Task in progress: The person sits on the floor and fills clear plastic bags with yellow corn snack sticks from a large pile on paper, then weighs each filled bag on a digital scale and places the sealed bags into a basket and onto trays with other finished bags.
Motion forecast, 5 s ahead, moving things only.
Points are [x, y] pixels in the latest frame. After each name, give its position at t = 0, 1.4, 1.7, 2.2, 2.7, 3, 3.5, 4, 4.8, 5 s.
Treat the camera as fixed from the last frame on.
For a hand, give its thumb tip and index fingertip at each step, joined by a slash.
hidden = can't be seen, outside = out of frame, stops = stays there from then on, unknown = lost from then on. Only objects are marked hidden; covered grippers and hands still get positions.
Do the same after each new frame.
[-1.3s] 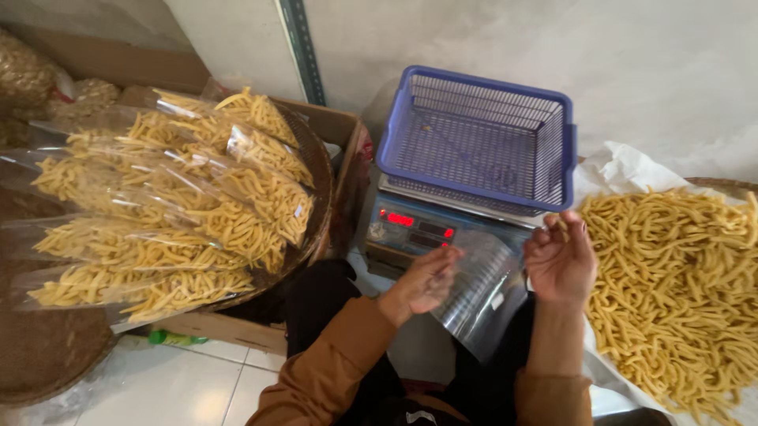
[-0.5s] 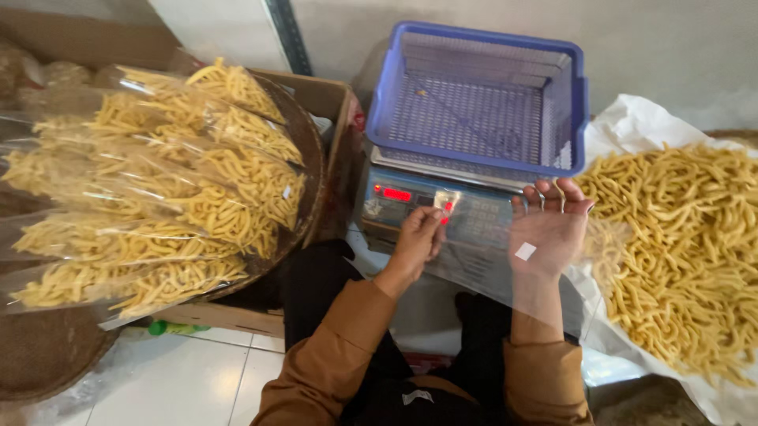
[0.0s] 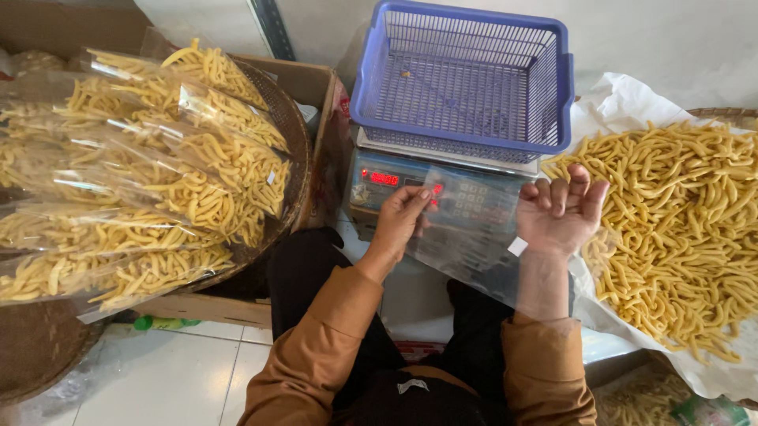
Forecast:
clear plastic bag: [507, 246] [517, 247] [502, 249] [441, 264] [456, 251] [466, 241] [460, 246] [462, 247] [454, 238] [453, 244]
left hand: [425, 192]/[431, 196] [438, 213]/[444, 216] [439, 210]/[433, 217] [458, 250]/[435, 239] [439, 201]/[443, 198] [424, 206]/[454, 209] [445, 223]/[451, 223] [447, 222]/[450, 225] [447, 235]/[452, 216] [450, 238]/[458, 216]
right hand: [610, 186]/[576, 173] [627, 196]/[579, 191] [580, 181]/[545, 180] [465, 185]/[461, 178] [443, 157]/[439, 145] [511, 145]/[516, 132] [482, 148]/[485, 136] [485, 143]/[488, 132] [469, 147]/[471, 137] [443, 162]/[445, 149]

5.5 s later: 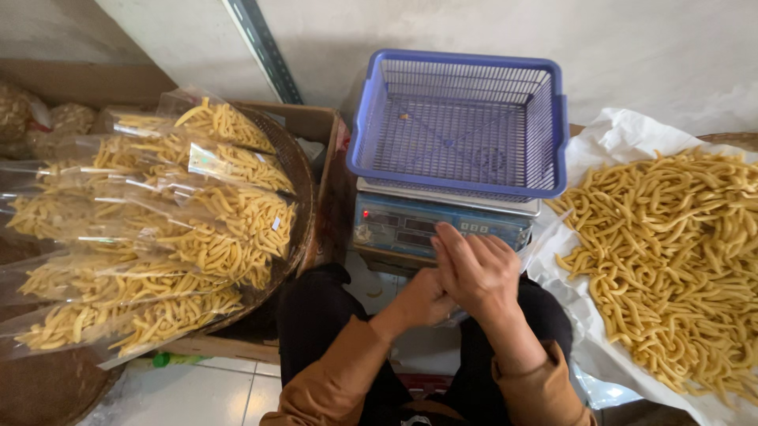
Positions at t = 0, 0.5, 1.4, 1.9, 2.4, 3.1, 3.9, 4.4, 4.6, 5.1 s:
clear plastic bag: [545, 261] [642, 232] [701, 267] outside outside [687, 156] [602, 149] [598, 162] [611, 161] [622, 161]
left hand: [464, 294]/[472, 287] [635, 293]/[671, 264] [658, 315]/[704, 308] [680, 344]/[726, 355] [691, 338]/[753, 366] [591, 199]/[623, 174] [541, 190]/[556, 164] [545, 193]/[559, 168] [551, 197]/[564, 172] [564, 201]/[579, 176]
right hand: [439, 238]/[446, 226] [656, 335]/[671, 329] [704, 261]/[705, 234] [704, 340]/[736, 325] [726, 343]/[739, 310] [619, 297]/[640, 285] [514, 205]/[520, 189] [602, 206]/[599, 201] [530, 207]/[535, 181] [611, 233]/[613, 222]

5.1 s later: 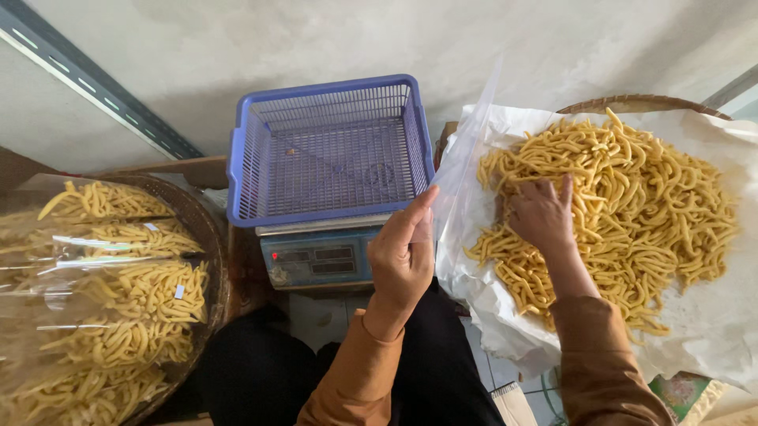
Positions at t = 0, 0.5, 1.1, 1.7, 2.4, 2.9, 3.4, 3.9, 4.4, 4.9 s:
clear plastic bag: [462, 166] [489, 185] [483, 181] [483, 179] [535, 212] [539, 220] [523, 217] [536, 223] [554, 227] [574, 242]
left hand: [428, 210]/[431, 187] [456, 216]/[461, 193] [451, 217]/[455, 196] [455, 216]/[459, 194] [530, 222]/[532, 189] [532, 232]/[543, 207] [513, 216]/[524, 194] [530, 227]/[542, 204] [554, 251]/[571, 225] [578, 242]/[591, 222]
right hand: [515, 212]/[515, 202] [484, 258]/[479, 239] [605, 225]/[602, 214] [505, 184]/[508, 174] [558, 246]/[558, 229] [601, 247]/[606, 230] [506, 275]/[509, 258] [609, 257]/[621, 241] [582, 259]/[593, 246] [624, 256]/[675, 245]

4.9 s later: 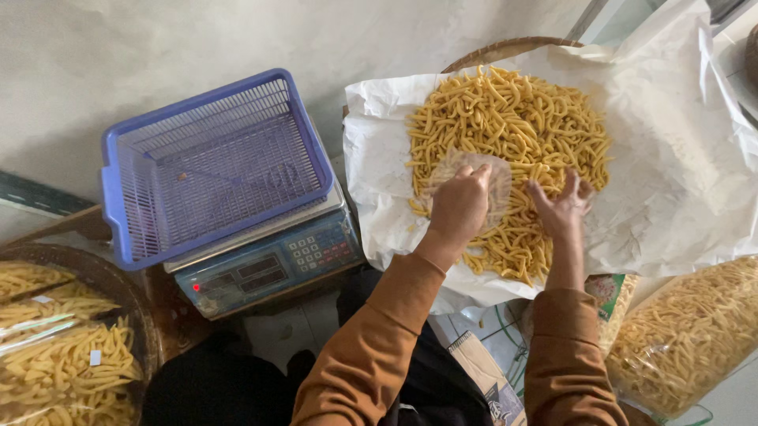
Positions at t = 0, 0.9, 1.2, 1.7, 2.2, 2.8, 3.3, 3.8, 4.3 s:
clear plastic bag: [476, 187] [476, 191] [478, 190] [482, 191] [491, 185] [489, 197] [492, 210] [489, 203] [487, 180]
handful of yellow snack sticks: hidden [585, 157] [558, 159] [545, 158] [520, 163] hidden hidden hidden hidden
left hand: [479, 186]/[486, 165] [491, 173]/[493, 161] [491, 170]/[493, 162] [494, 169]/[495, 176] [492, 154]/[490, 162] [494, 148]/[494, 144] [490, 160]/[492, 149] [484, 140]/[486, 129] [466, 161]/[471, 144]
right hand: [529, 186]/[566, 165] [596, 154]/[586, 145] [566, 152]/[562, 144] [536, 158]/[563, 145] [540, 153]/[553, 138] [497, 178]/[489, 166] [492, 200]/[486, 186] [494, 174]/[487, 177] [506, 189]/[542, 162]

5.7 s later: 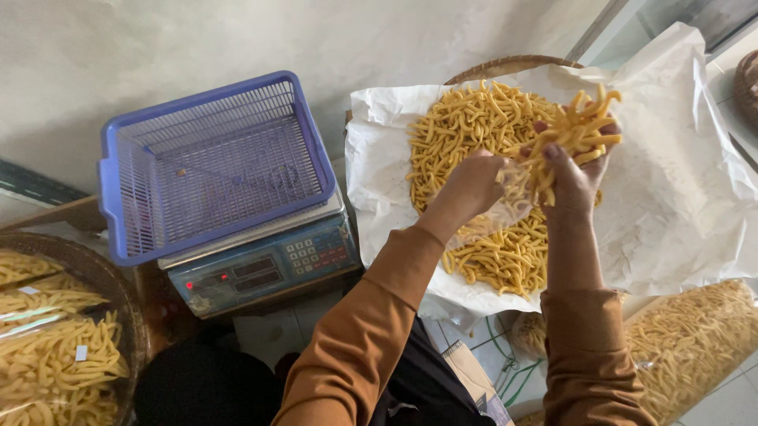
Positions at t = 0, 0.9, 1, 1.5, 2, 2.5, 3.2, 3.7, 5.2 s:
clear plastic bag: [497, 204] [498, 199] [491, 196] [476, 186] [481, 189] [496, 191] [490, 200] [493, 196] [479, 171]
handful of yellow snack sticks: hidden hidden hidden hidden [524, 211] [590, 151] [537, 155] [546, 165] hidden
left hand: [498, 185]/[504, 165] [492, 173]/[491, 170] [485, 173]/[484, 153] [464, 181]/[462, 143] [468, 187]/[468, 146] [491, 193]/[498, 152] [492, 186]/[491, 159] [485, 176]/[488, 143] [400, 197]/[439, 179]
right hand: [548, 148]/[596, 110] [560, 152]/[576, 131] [553, 167]/[567, 151] [497, 251]/[515, 206] [510, 220]/[534, 201] [584, 147]/[613, 121] [551, 159]/[558, 111] [503, 164]/[522, 122] [535, 171]/[537, 165]

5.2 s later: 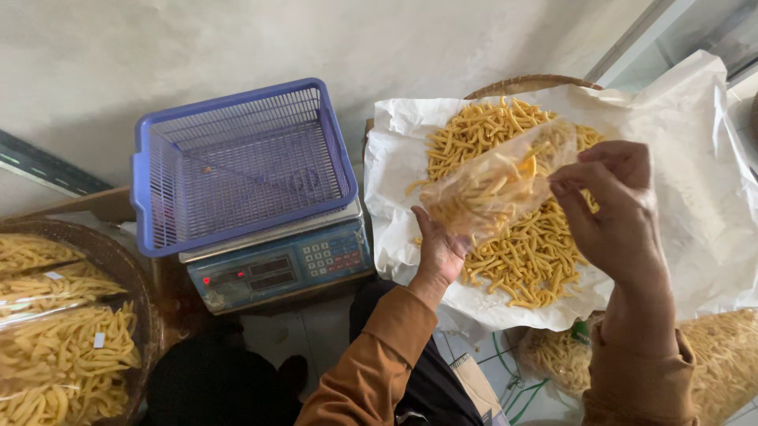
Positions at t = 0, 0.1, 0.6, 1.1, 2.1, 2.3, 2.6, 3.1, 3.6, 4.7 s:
clear plastic bag: [497, 183] [489, 196] [516, 208] [523, 215] [476, 222] [483, 206] [464, 187] [482, 206] [489, 202] [514, 221]
left hand: [416, 205]/[455, 190] [420, 209]/[456, 193] [467, 220]/[475, 209] [456, 210]/[474, 212] [498, 242]/[461, 200] [491, 238]/[460, 201] [479, 229]/[463, 206] [480, 240]/[474, 205] [484, 239]/[475, 201] [494, 259]/[492, 219]
right hand: [557, 186]/[559, 179] [533, 210]/[536, 200] [576, 208]/[570, 173] [551, 207]/[545, 193] [484, 194]/[495, 206] [488, 197]/[492, 177] [581, 174]/[580, 155] [509, 222]/[508, 206] [499, 235]/[508, 202] [582, 191]/[590, 175]

